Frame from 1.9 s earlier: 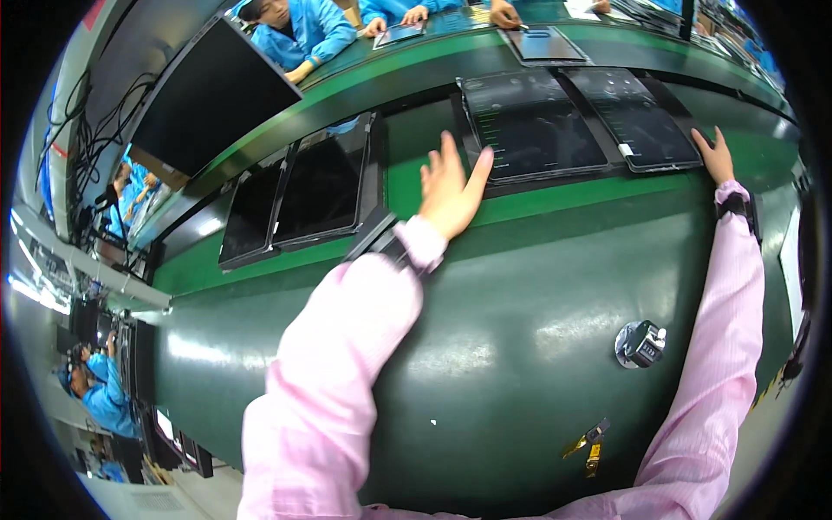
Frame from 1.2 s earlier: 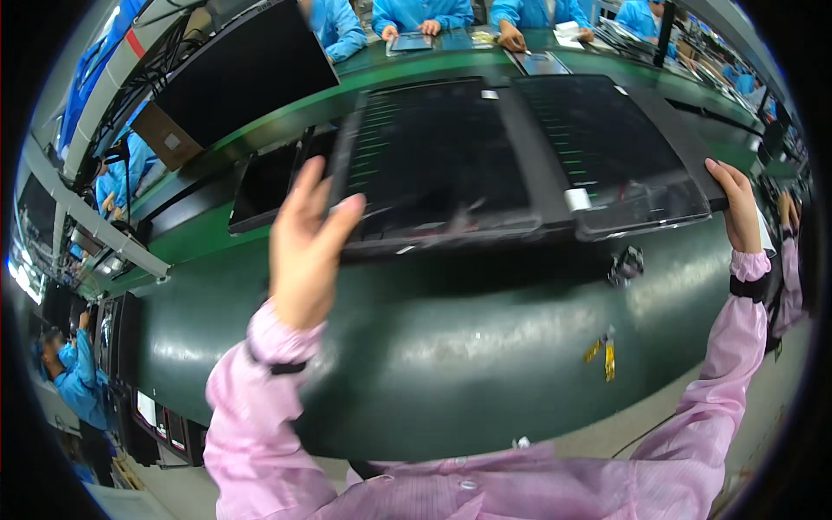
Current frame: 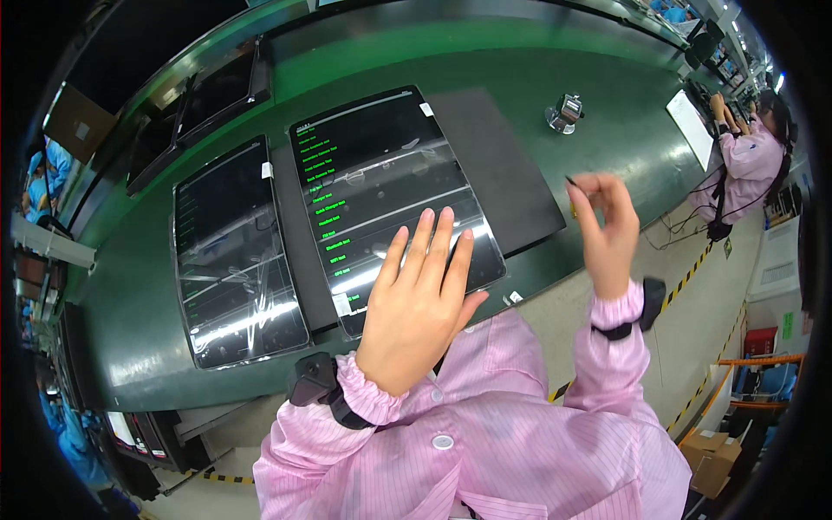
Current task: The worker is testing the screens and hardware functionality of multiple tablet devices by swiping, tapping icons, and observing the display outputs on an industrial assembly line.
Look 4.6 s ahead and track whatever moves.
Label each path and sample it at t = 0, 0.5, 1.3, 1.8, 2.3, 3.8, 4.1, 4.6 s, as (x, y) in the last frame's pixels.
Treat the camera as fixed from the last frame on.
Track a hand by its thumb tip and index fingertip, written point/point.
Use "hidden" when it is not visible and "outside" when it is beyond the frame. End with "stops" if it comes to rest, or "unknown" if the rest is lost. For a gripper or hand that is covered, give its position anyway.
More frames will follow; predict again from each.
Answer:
test card with yellow tape tab: (573, 203) (503, 317) (496, 281) (502, 298) (503, 271) stops
test card with yellow tape tab: (581, 199) (581, 199) (581, 199) (581, 199) (581, 199) (348, 366) (351, 363) (342, 357)
left hand: (477, 296)/(466, 234) (465, 292)/(465, 233) (472, 292)/(463, 232) (464, 298)/(467, 236) (480, 269)/(476, 212) (329, 365)/(312, 302) (328, 363)/(310, 301) (327, 355)/(312, 301)
right hand: (567, 193)/(578, 189) (501, 321)/(500, 296) (511, 280)/(525, 240) (503, 292)/(505, 246) (585, 194)/(594, 197) (366, 346)/(361, 347) (371, 346)/(366, 350) (371, 348)/(369, 320)

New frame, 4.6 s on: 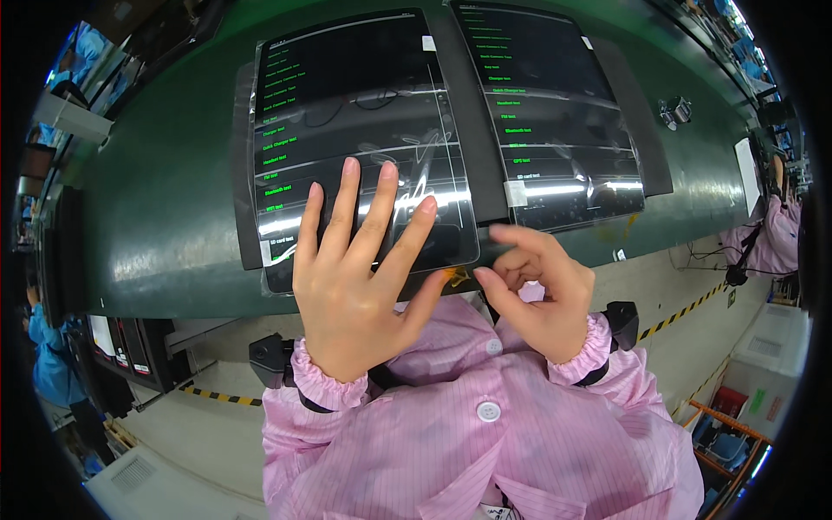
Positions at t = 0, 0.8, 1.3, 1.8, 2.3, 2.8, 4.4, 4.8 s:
test card with yellow tape tab: (630, 223) (630, 223) hidden hidden hidden (616, 216) (665, 196) (665, 196)
test card with yellow tape tab: (456, 276) (453, 281) (459, 274) (459, 274) (459, 274) (459, 274) (615, 208) (615, 218)
left hand: (414, 273)/(430, 199) (407, 269)/(424, 200) (275, 265)/(249, 177) (291, 288)/(248, 216) (362, 272)/(212, 177) (366, 245)/(238, 157) (599, 200)/(619, 152) (596, 208)/(618, 148)
right hand: (478, 272)/(487, 238) (475, 277)/(476, 225) (581, 207)/(579, 188) (627, 216)/(633, 201) (657, 185)/(674, 151) (632, 217)/(632, 201) (632, 200)/(629, 200) (617, 220)/(612, 220)

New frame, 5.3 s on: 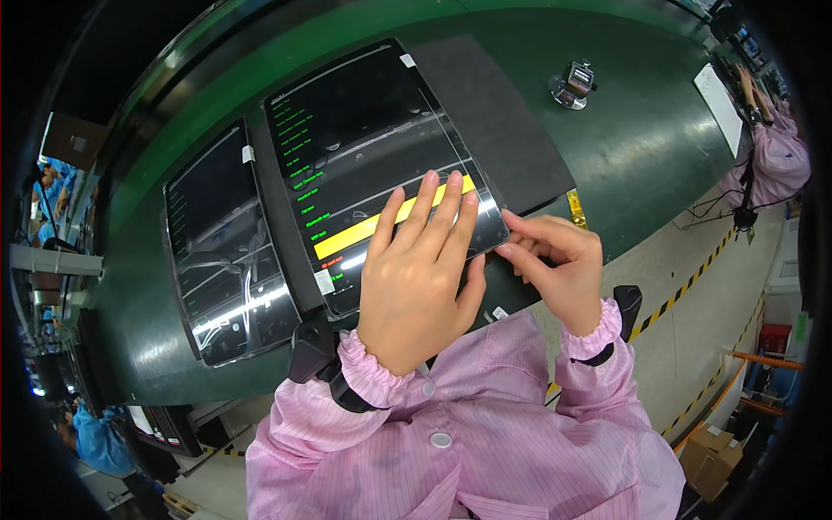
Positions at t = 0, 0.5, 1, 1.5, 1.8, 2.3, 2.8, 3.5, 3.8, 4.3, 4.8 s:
test card with yellow tape tab: (498, 260) (497, 258) (496, 255) hidden hidden hidden hidden hidden (513, 247) (606, 221) hidden
left hand: (462, 255)/(473, 193) (465, 254)/(462, 177) (335, 310)/(321, 231) (185, 263)/(168, 214) (180, 208)/(178, 162) (187, 191)/(189, 142) (196, 289)/(211, 236) (220, 345)/(225, 316) (353, 373)/(351, 318) (424, 285)/(398, 196) (210, 321)/(193, 281)
right hand: (502, 249)/(501, 211) (499, 250)/(500, 210) (520, 239)/(519, 203) (547, 222)/(549, 185) (555, 217)/(557, 183) (560, 214)/(561, 185) (564, 213)/(563, 186) (566, 214)/(565, 190) (525, 244)/(548, 218) (594, 229)/(608, 209) (405, 82)/(393, 62)

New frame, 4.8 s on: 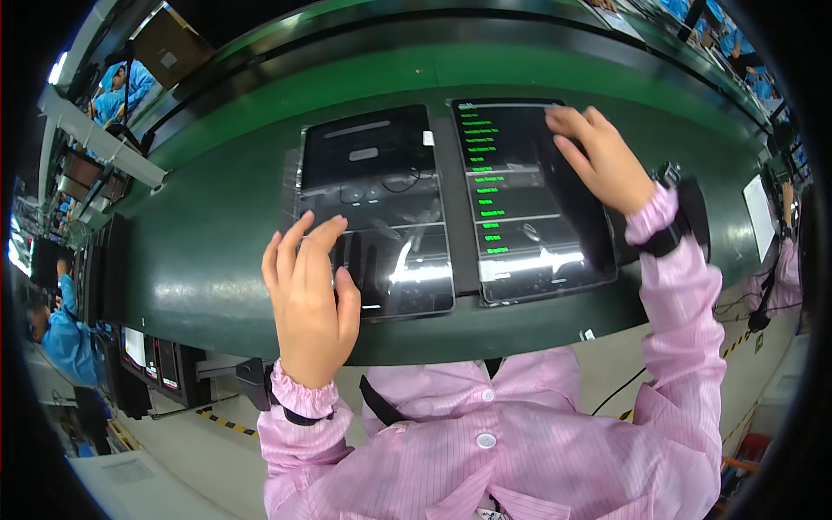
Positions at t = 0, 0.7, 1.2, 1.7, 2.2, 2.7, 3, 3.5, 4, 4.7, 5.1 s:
left hand: (333, 273)/(337, 226) (348, 244)/(350, 196) (320, 260)/(321, 211) (332, 248)/(332, 189) (324, 278)/(322, 223) (332, 279)/(336, 229) (330, 286)/(335, 238) (323, 276)/(326, 226) (372, 246)/(395, 192) (316, 303)/(301, 262) (372, 341)/(361, 313)
right hand: (571, 143)/(566, 123) (580, 153)/(573, 129) (566, 123)/(560, 96) (570, 124)/(562, 98) (572, 117)/(563, 106) (620, 193)/(610, 181) (608, 178)/(597, 170) (609, 216)/(608, 230) (645, 271)/(635, 272) (629, 275)/(623, 276) (612, 239)/(608, 213)

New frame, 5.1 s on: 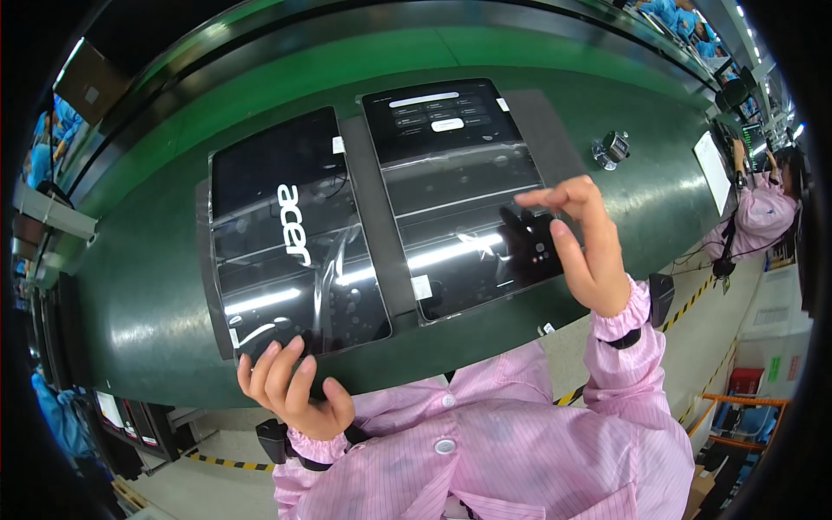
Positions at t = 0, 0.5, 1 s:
left hand: (318, 375)/(297, 353) (322, 364)/(298, 336) (327, 360)/(304, 333)
right hand: (560, 224)/(551, 198) (523, 200)/(498, 169) (550, 179)/(539, 174)

